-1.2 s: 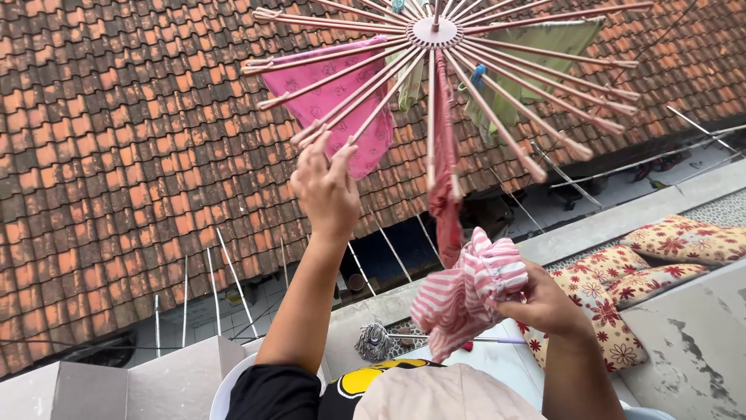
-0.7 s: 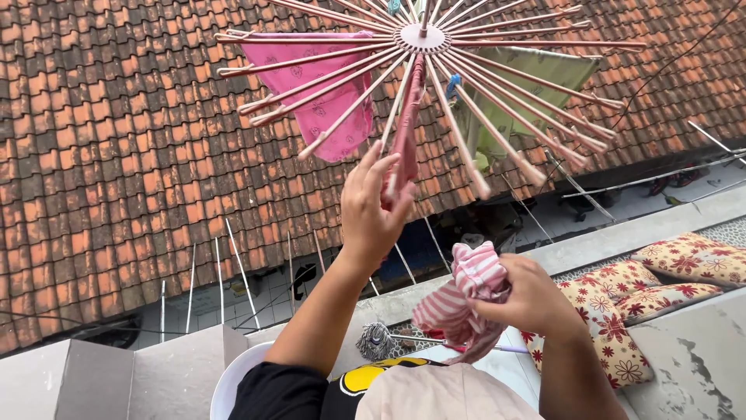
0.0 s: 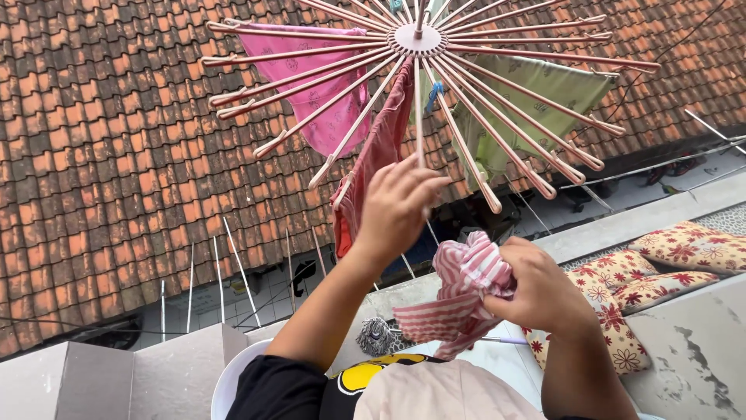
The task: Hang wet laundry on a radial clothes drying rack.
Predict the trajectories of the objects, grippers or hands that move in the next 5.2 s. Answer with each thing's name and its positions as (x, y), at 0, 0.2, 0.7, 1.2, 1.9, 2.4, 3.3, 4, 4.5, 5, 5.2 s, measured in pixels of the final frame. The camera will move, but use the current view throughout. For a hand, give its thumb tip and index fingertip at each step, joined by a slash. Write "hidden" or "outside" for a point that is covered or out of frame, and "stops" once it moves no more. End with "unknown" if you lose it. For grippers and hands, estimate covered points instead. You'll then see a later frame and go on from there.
pink radial drying rack: (417, 40) (422, 40) (433, 49) (438, 43) (448, 27) (476, 19) (487, 35) (445, 52) (420, 59) (402, 67) (400, 65)
pink and white striped garment: (464, 292) (475, 291) (477, 303) (479, 292) (484, 308) (492, 295) (446, 208) (448, 206) (409, 201) (389, 204) (390, 204)
left hand: (437, 194)/(442, 177) (387, 172)/(387, 168) (358, 203)/(357, 192) (403, 199)/(381, 150) (487, 250)/(496, 229) (478, 187)/(475, 138) (427, 169)/(429, 157) (382, 188)/(387, 183) (369, 206)/(374, 201) (355, 217)/(358, 211) (344, 210)/(351, 205)
right hand: (488, 296)/(497, 277) (495, 289)/(508, 267) (501, 303)/(492, 261) (505, 291)/(508, 249) (523, 296)/(520, 276) (528, 273)/(528, 245) (501, 162)/(504, 164) (469, 111)/(462, 99) (423, 188)/(436, 178) (403, 133)/(414, 112) (443, 191)/(438, 155)

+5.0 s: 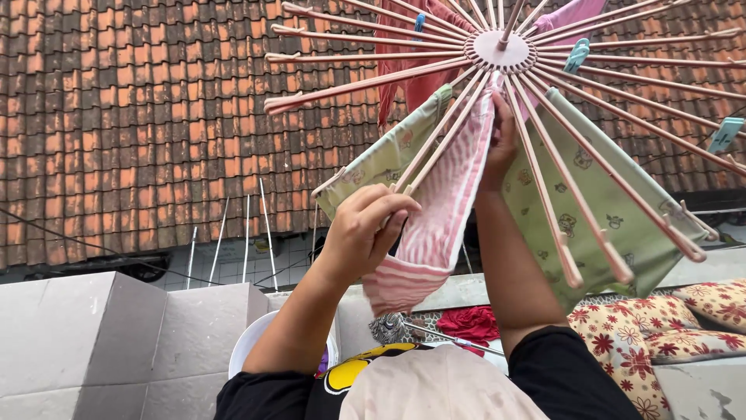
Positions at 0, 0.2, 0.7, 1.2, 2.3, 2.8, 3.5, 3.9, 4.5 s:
pink and white striped garment: (443, 198) (448, 206) (462, 190) (468, 196) (466, 216) stops
bright red garment: hidden hidden hidden hidden hidden (271, 342) (271, 342) (287, 329) (269, 340)
left hand: (407, 213)/(412, 207) (397, 203)/(405, 199) (407, 213)/(414, 209) (416, 223)/(423, 216) (410, 245)/(394, 201) (329, 272)/(319, 251) (267, 369)/(259, 364) (273, 362)/(262, 354) (269, 361)/(258, 353)
right hand: (475, 122)/(494, 100) (510, 200)/(513, 159) (500, 154)/(498, 131) (480, 223)/(484, 198) (475, 315)/(490, 314) (350, 311)/(340, 295) (288, 328)/(279, 322) (297, 332)/(285, 323) (285, 335)/(282, 330)

